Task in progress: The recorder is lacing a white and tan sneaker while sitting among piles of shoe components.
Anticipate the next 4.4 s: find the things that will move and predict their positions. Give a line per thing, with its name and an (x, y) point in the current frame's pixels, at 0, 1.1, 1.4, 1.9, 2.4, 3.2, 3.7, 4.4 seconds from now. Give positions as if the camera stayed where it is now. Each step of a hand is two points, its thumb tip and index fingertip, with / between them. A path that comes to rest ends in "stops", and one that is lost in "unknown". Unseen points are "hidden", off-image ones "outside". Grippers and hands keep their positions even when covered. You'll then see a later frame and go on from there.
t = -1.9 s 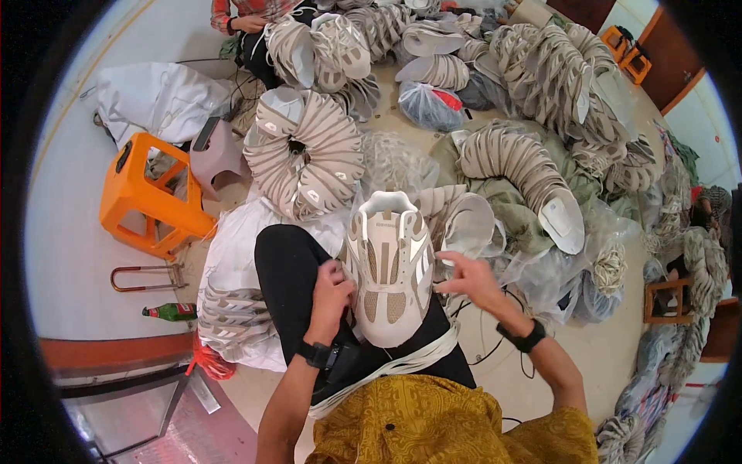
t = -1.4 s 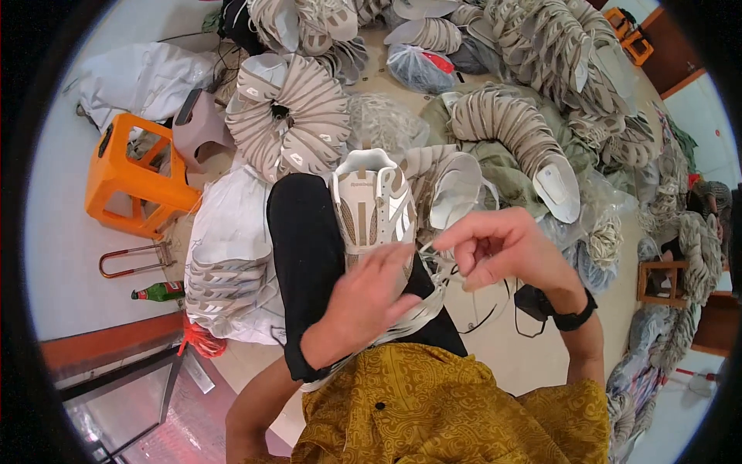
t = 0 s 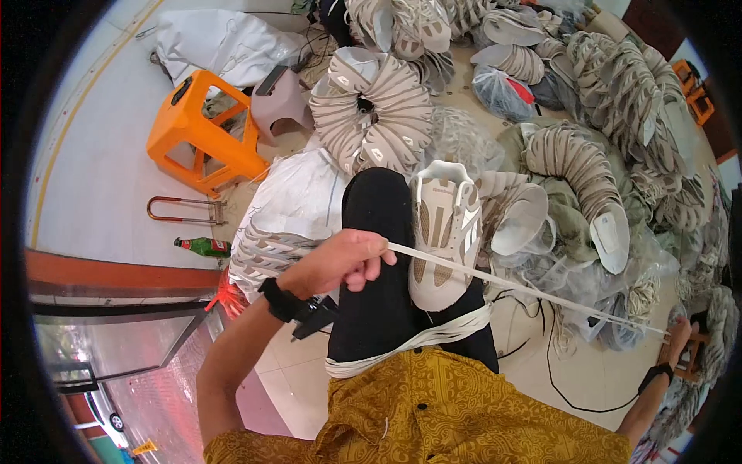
white flat shoelace: (516, 287) (466, 269) (467, 269) (455, 249) (457, 246) (456, 250) (455, 245) (451, 246)
left hand: (383, 244)/(388, 264) (417, 267)/(438, 265) (462, 327)/(467, 316) (443, 296)/(453, 274) (454, 301)/(461, 277) (454, 305)/(463, 281) (461, 313)/(466, 284) (457, 313)/(462, 285)
right hand: (676, 319)/(674, 317) (458, 275)/(456, 270) (457, 272)/(454, 269) (462, 251)/(462, 247) (462, 245)/(465, 245) (460, 242)/(464, 240) (462, 246)/(461, 242) (455, 242)/(454, 234)

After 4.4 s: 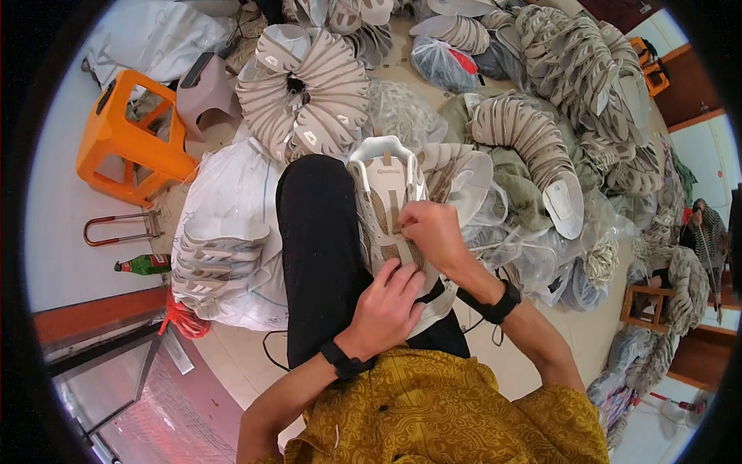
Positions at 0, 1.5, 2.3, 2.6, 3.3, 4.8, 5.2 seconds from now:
left hand: (420, 306)/(422, 277) (379, 242)/(384, 230) (377, 237)/(374, 233) (385, 231)/(375, 229) (392, 233)/(387, 238) (396, 235)/(380, 232) (380, 228)/(370, 238)

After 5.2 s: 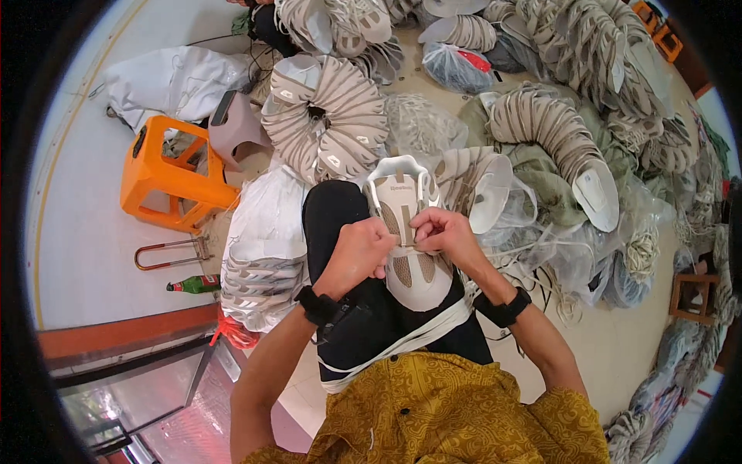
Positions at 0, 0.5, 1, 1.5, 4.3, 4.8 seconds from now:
white flat shoelace: (406, 247) (382, 246) (378, 250) (357, 242) (291, 284) (349, 270)
left hand: (393, 241)/(386, 251) (415, 296)/(413, 271) (418, 300)/(415, 266) (376, 239)/(382, 237) unknown
right hand: (420, 245)/(416, 229) (390, 255)/(394, 247) (382, 254)/(386, 244) (372, 247)/(362, 233) unknown

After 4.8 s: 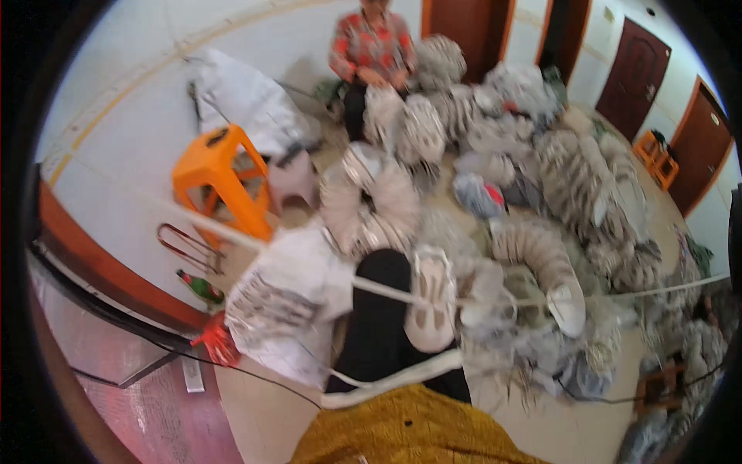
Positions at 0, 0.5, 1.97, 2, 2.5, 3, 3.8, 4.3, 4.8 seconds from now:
white flat shoelace: (398, 296) (431, 300) (420, 309) (420, 309) (420, 310) (421, 312) (422, 311) (420, 311) (421, 305)

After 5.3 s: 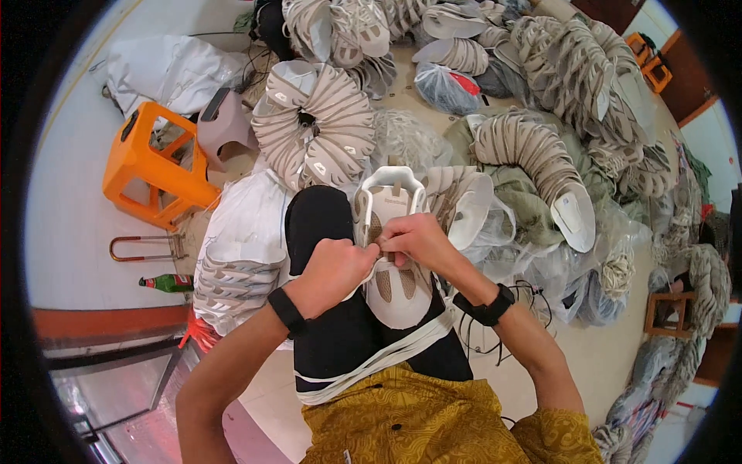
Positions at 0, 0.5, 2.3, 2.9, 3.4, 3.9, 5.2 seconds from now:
white flat shoelace: (378, 256) (358, 274) (391, 244) (404, 268) (409, 268) (414, 271) (410, 259)
left hand: (367, 267)/(365, 258) (356, 276)/(356, 258) (373, 265)/(368, 263) (388, 266)/(396, 266) (410, 240)/(407, 235) (408, 258)/(396, 255) (407, 260)/(408, 260)
right hand: (386, 243)/(389, 246) (376, 264)/(372, 256) (407, 222)/(403, 218) (418, 243)/(413, 238) (418, 281)/(420, 281) (426, 269)/(426, 274) (419, 266)/(416, 251)

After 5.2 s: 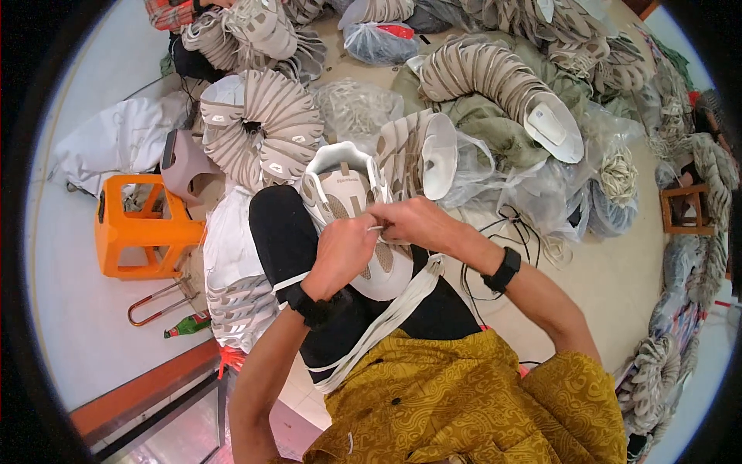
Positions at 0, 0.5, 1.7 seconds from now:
white flat shoelace: (374, 229) (381, 227) (362, 215)
left hand: (371, 231)/(373, 230) (373, 223)/(369, 229) (340, 200)/(337, 177)
right hand: (386, 233)/(379, 218) (391, 227)/(395, 223) (367, 205)/(365, 196)

